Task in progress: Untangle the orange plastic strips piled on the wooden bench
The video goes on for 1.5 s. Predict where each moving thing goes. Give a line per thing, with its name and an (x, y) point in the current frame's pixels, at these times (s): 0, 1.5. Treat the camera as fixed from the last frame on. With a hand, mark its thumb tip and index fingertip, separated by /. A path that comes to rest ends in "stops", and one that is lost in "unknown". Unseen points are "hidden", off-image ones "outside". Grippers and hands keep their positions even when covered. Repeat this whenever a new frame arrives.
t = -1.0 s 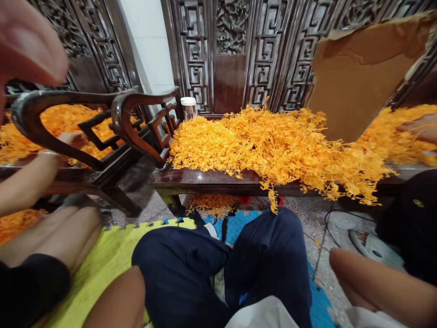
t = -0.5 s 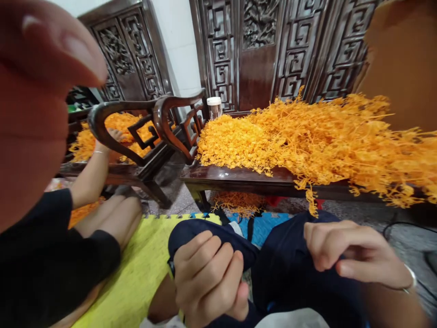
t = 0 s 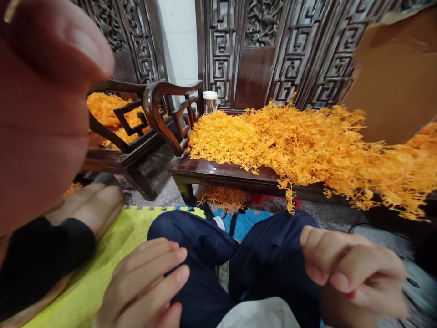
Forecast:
left hand: (170, 302)/(185, 272) (213, 202)/(212, 203)
right hand: (363, 306)/(345, 294) (259, 221)/(258, 217)

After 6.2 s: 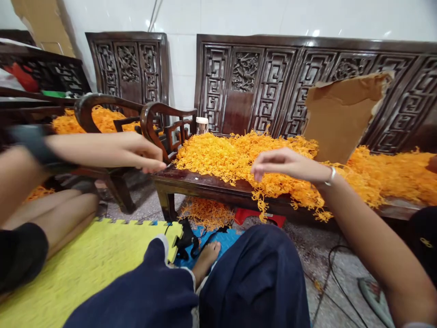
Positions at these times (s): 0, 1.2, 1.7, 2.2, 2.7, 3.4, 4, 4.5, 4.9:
bunch of orange plastic strips: hidden (297, 53) (194, 183) (167, 175) (172, 177) (174, 181) (176, 187) (172, 189) (172, 191)
left hand: (162, 174)/(149, 178) (232, 139)/(230, 127) (182, 137)/(201, 159) (185, 158)/(181, 158) (190, 163)/(185, 168) (187, 166)/(190, 179) (184, 163)/(193, 171) (183, 167)/(189, 166) (184, 172)/(183, 178)
right hand: (258, 169)/(253, 175) (306, 49)/(302, 51) (201, 171)/(194, 170) (214, 165)/(207, 156) (194, 161)/(198, 164) (219, 141)/(223, 148) (210, 133)/(213, 129) (180, 175)/(186, 174) (187, 178)/(192, 179)

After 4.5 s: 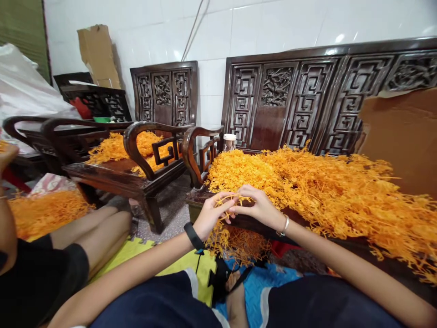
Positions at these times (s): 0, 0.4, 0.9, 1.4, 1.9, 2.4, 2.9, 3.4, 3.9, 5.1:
bunch of orange plastic strips: (222, 226) (222, 229) (233, 230) (201, 205) (212, 222) (221, 248) (230, 243) (250, 238) (207, 191) (251, 236)
left hand: (235, 201)/(236, 197) (234, 206)/(231, 212) (220, 203)/(219, 208) (197, 186)/(197, 188) (214, 193)/(218, 194) (237, 215)/(234, 205) (244, 214)/(228, 194) (257, 232)/(254, 234) (215, 182)/(209, 183) (252, 225)/(231, 233)
right hand: (230, 210)/(234, 206) (238, 213)/(243, 214) (247, 247)/(253, 246) (265, 158)/(265, 149) (240, 195)/(236, 174) (238, 227)/(240, 226) (247, 203)/(247, 204) (273, 176)/(274, 178) (278, 173)/(279, 174) (254, 211)/(257, 214)

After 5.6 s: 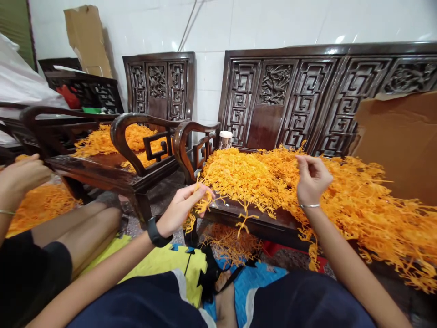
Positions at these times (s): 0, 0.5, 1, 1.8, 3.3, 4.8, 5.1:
bunch of orange plastic strips: (212, 205) (201, 212) (224, 211) (210, 226) (205, 241) (197, 236) (186, 233)
left hand: (205, 187)/(211, 199) (214, 199)/(221, 201) (194, 171)/(203, 174) (214, 188)/(216, 191) (222, 215)/(216, 229) (223, 218)/(218, 232) (208, 200)/(209, 212)
right hand: (304, 157)/(298, 158) (243, 183)/(238, 168) (254, 179)/(251, 177) (231, 227)/(222, 217) (238, 208)/(244, 214) (239, 210)/(239, 219) (283, 169)/(276, 164)

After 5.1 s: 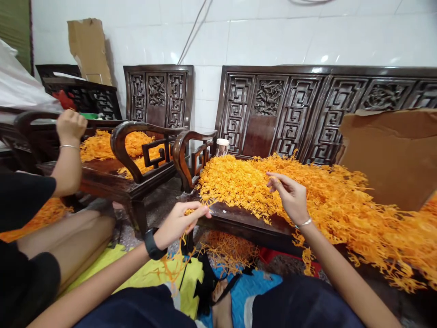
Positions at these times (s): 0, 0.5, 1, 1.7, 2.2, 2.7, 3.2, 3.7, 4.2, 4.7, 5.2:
bunch of orange plastic strips: (186, 239) (207, 241) (214, 248) (211, 256) (205, 251) (221, 231) (227, 233) (219, 229) (221, 242) (211, 251) (223, 257)
left hand: (207, 207)/(208, 218) (230, 225)/(226, 236) (235, 230)/(231, 243) (231, 203)/(230, 219) (217, 198)/(215, 209) (219, 203)/(229, 198) (222, 199)/(232, 196) (231, 208)/(229, 207) (231, 208)/(222, 214) (227, 207)/(224, 219) (238, 225)/(232, 236)
right hand: (277, 177)/(271, 172) (247, 199)/(242, 192) (238, 216)/(242, 228) (243, 190)/(244, 202) (302, 162)/(293, 160) (242, 190)/(241, 170) (249, 184)/(246, 178) (250, 182)/(245, 181) (231, 217)/(227, 212) (252, 196)/(255, 202) (237, 234)/(243, 234)

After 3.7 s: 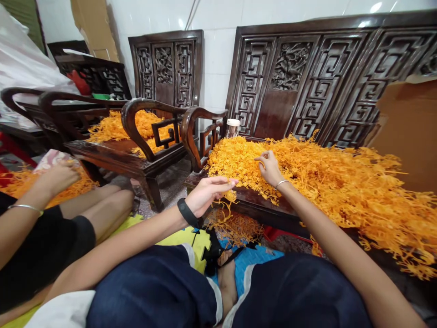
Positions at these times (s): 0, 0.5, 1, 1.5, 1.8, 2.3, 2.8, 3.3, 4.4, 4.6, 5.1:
bunch of orange plastic strips: (224, 204) (225, 216) (216, 223) (227, 229) (225, 232) (236, 226) (228, 221) (217, 227) (215, 202) (219, 203) (216, 205)
left hand: (237, 185)/(235, 185) (237, 185)/(228, 192) (233, 184)/(229, 196) (243, 202)/(237, 212) (244, 209)/(239, 216) (170, 200)/(172, 201) unknown
right hand: (259, 164)/(254, 162) (237, 194)/(233, 190) (260, 175)/(263, 181) (242, 210)/(248, 211) (240, 220)/(241, 220) (240, 214)/(248, 217) (237, 217)/(242, 215) (249, 215)/(259, 216) (243, 172)/(244, 159) (241, 180)/(239, 172) (224, 197)/(224, 198)

